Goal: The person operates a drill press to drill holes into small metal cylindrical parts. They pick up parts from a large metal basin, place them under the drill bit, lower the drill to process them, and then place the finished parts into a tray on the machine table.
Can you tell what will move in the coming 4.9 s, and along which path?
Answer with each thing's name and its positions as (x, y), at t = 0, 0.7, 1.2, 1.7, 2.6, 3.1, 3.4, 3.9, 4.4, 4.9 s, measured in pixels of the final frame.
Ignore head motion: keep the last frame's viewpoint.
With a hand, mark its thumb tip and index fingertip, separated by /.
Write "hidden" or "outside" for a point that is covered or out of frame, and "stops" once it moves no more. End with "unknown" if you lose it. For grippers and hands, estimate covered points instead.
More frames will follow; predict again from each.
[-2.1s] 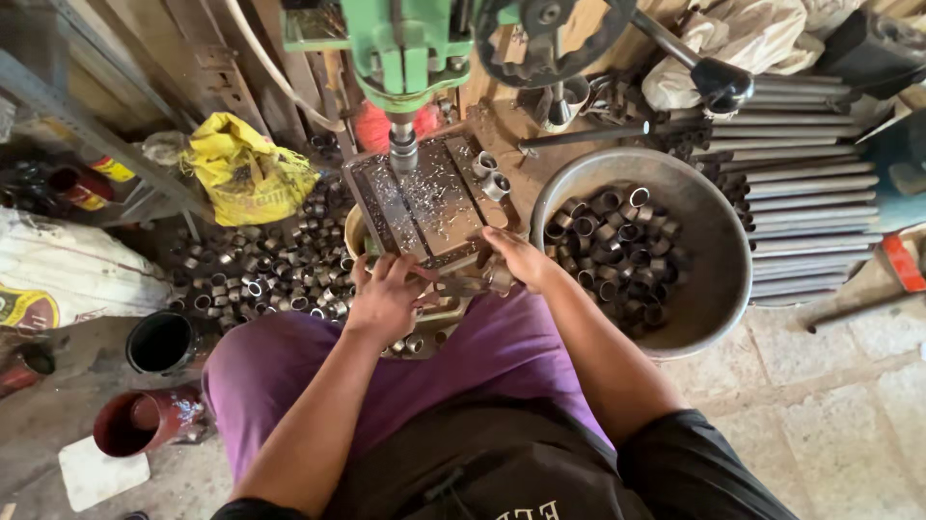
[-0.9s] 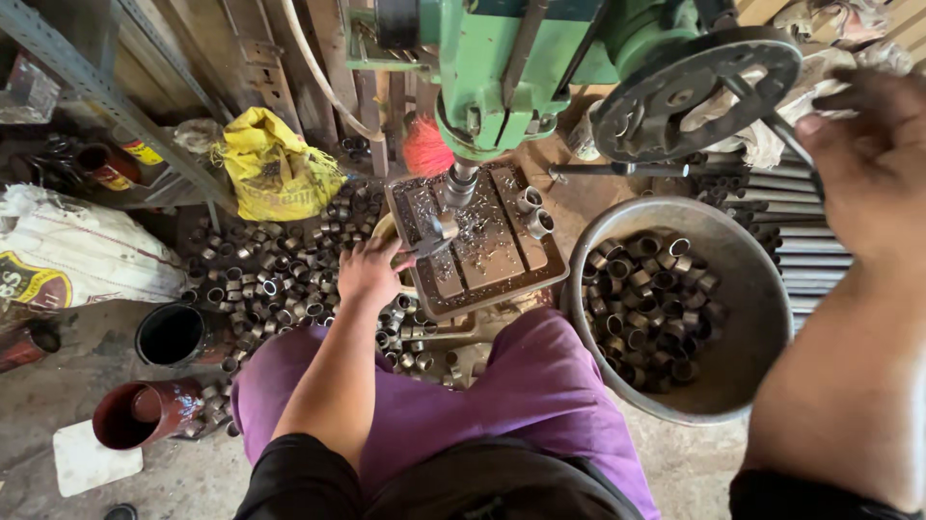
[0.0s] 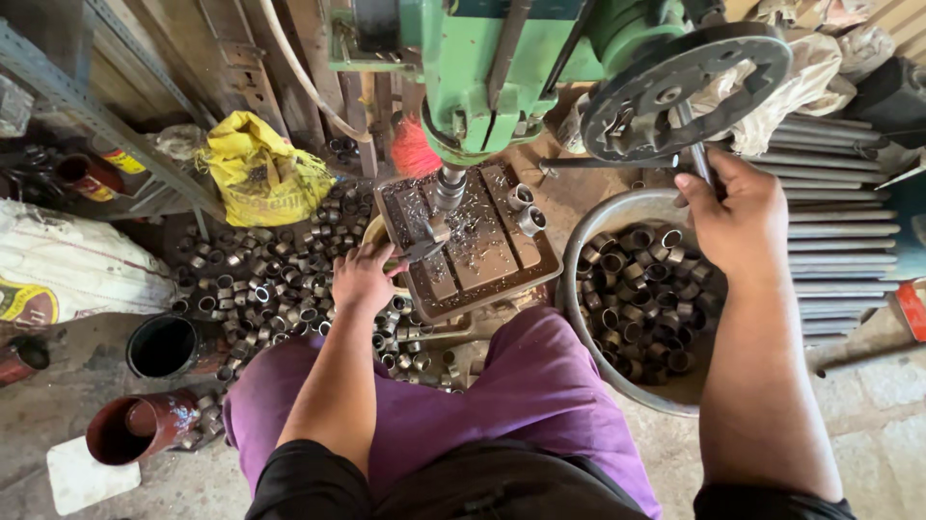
drill press feed wheel with levers: (671, 95) (651, 91) (649, 95) (660, 95) (668, 110) (670, 111) (658, 106) (666, 100) (664, 93) (677, 100)
left hand: (399, 267)/(393, 246) (405, 264)/(393, 245) (404, 263)/(393, 243) (405, 263)/(392, 245) (409, 266)/(392, 251) (410, 266)/(391, 252) (410, 266)/(390, 252) (410, 266)/(392, 252) (410, 265)/(392, 252) (386, 285)/(386, 261)
right hand: (681, 181)/(681, 163) (662, 169)/(673, 178) (653, 168)/(662, 171) (653, 168)/(659, 167) (728, 14)/(688, 10) (699, 150)/(710, 125) (687, 186)/(682, 165) (682, 186)/(680, 153) (674, 176)/(696, 160) (768, 223)/(883, 184)

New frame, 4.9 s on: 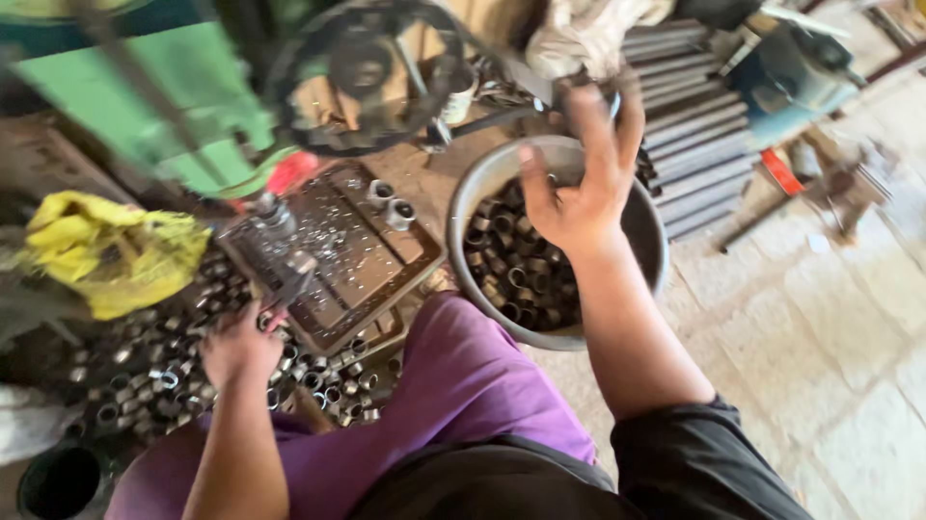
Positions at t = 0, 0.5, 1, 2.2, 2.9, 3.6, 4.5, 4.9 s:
red-handled pliers: (284, 293) (234, 329) (227, 349) (360, 335) (357, 327) (290, 292) stops
drill press feed wheel with levers: (362, 69) (341, 63) (341, 63) (341, 63) (341, 63) (341, 63) (371, 64) (367, 68)
short steel sleeve: (302, 263) (247, 292) hidden hidden hidden hidden hidden hidden
short steel sleeve: hidden hidden hidden (469, 275) (386, 292) (304, 261) stops
left hand: (271, 335)/(261, 312) (226, 379)/(212, 356) (241, 410)/(231, 392) (348, 351)/(347, 345) (329, 358)/(328, 346) (286, 308)/(270, 305) stops
right hand: (527, 149)/(589, 78) (597, 214)/(598, 207) (545, 261)/(560, 252) (481, 252)/(468, 260) (405, 274)/(402, 271) (557, 43)/(578, 19) (466, 125)/(464, 129) (462, 127)/(465, 136)

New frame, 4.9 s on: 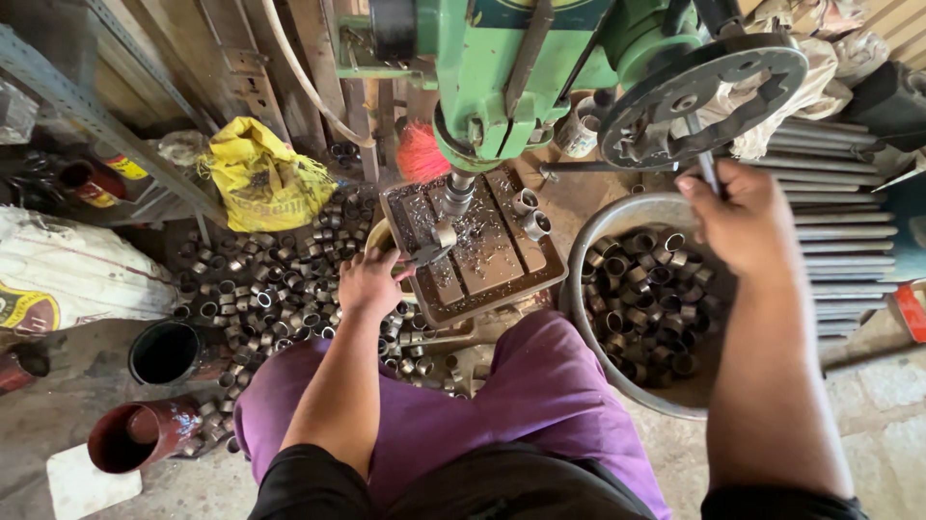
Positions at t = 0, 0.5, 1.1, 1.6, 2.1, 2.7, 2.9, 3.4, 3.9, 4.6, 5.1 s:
right hand: (684, 182)/(681, 191) (668, 173)/(672, 187) (659, 171)/(663, 177) (654, 170)/(655, 178) (652, 164)/(647, 175) (682, 157)/(652, 194) (680, 153)/(646, 182) (678, 155)/(652, 185) (692, 120)/(665, 118) (720, 139)/(713, 126) (692, 189)/(686, 180)

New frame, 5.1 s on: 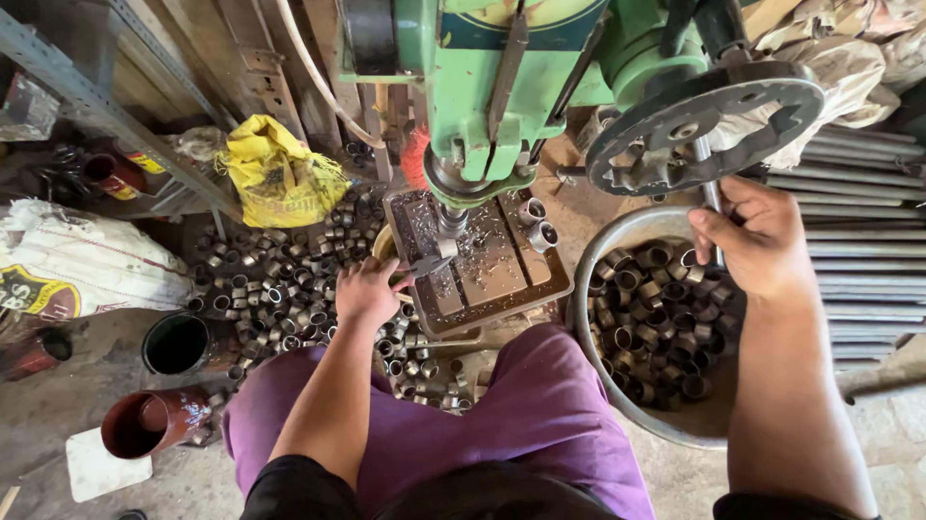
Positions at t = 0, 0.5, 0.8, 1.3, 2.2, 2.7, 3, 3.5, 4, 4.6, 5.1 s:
red-handled pliers: (424, 266) (424, 261) (424, 261) (416, 259) (382, 295) (464, 330) (475, 324) (430, 289) (423, 266) stops
drill press feed wheel with levers: (686, 131) (689, 124) (671, 121) (661, 124) (661, 124) (661, 124) (661, 124) (661, 124) (672, 137) (664, 122) (662, 121)
short steel sleeve: hidden hidden hidden hidden hidden (579, 330) (517, 308) (456, 272) (444, 246) stops
left hand: (410, 278)/(395, 263) (412, 276)/(396, 263) (410, 278)/(396, 264) (386, 288)/(390, 258) (354, 336)/(361, 323) (433, 350)/(452, 347) (434, 350)/(457, 342) (405, 308)/(402, 283) (414, 286)/(399, 265) (413, 278)/(403, 259) (413, 281)/(395, 270)
right hand: (695, 213)/(689, 202) (665, 190)/(663, 201) (727, 236)/(866, 215) (795, 328)/outside (719, 385)/(717, 384) (590, 336)/(575, 313) (524, 326)/(523, 292) (563, 290)/(568, 260) (812, 160)/(836, 141) (683, 211)/(695, 202) (666, 201)/(665, 231)

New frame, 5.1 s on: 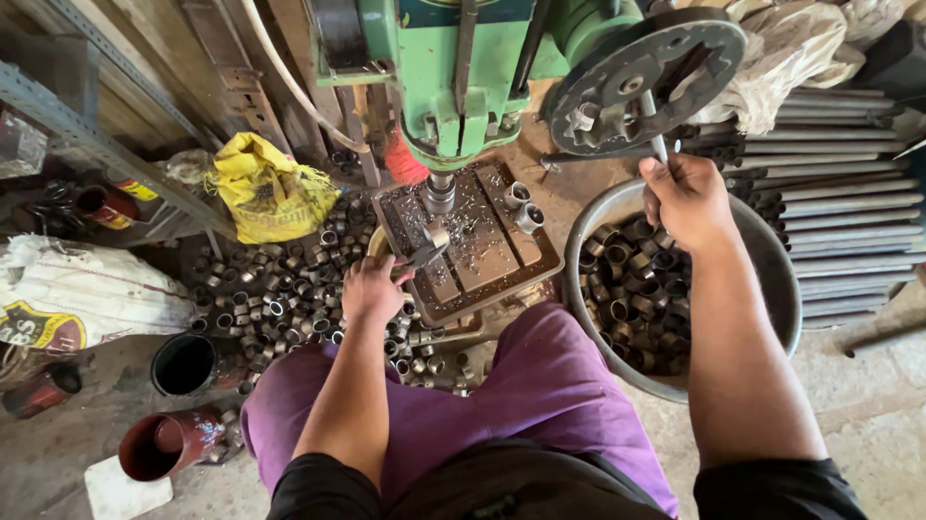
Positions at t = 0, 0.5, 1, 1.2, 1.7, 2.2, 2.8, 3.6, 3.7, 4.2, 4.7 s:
drill press feed wheel with levers: (632, 85) (652, 86) (657, 88) (655, 82) (664, 85) (662, 86) (670, 90) (664, 107) (661, 101) (646, 98) (650, 89)
right hand: (645, 161)/(647, 191) (646, 163)/(645, 190) (655, 164)/(656, 191) (650, 159)/(645, 186) (645, 159)/(637, 182) (646, 156)/(640, 184) (644, 136)/(618, 162) (670, 138)/(656, 127) (670, 184)/(655, 165) (670, 184)/(661, 169) (640, 169)/(638, 167)

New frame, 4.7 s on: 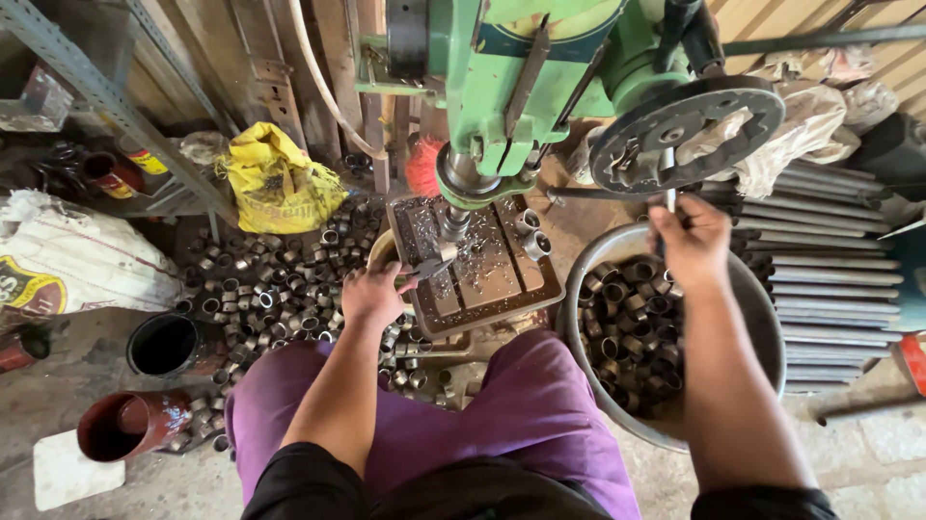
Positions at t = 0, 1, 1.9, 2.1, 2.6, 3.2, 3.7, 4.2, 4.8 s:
red-handled pliers: (424, 269) (400, 265) (380, 306) (386, 299) (475, 338) (481, 323) (444, 289) (426, 262) (425, 268)
short steel sleeve: (447, 251) (423, 243) hidden hidden hidden hidden hidden hidden hidden
short steel sleeve: hidden hidden hidden (698, 329) (546, 307) (521, 310) (468, 272) (449, 245) (447, 251)
left hand: (415, 282)/(398, 274) (370, 293)/(368, 265) (362, 336)/(370, 307) (370, 327)/(376, 308) (457, 342)/(460, 337) (446, 337)/(452, 328) (409, 304)/(409, 288) (412, 275)/(398, 260) (411, 275)/(397, 267)
right hand: (654, 209)/(652, 207) (777, 303)/(880, 293) (705, 323)/(712, 318) (682, 325)/(697, 317) (562, 298)/(557, 286) (534, 289)/(528, 295) (568, 298)/(564, 292) (805, 226)/(817, 216) (670, 217)/(684, 200)

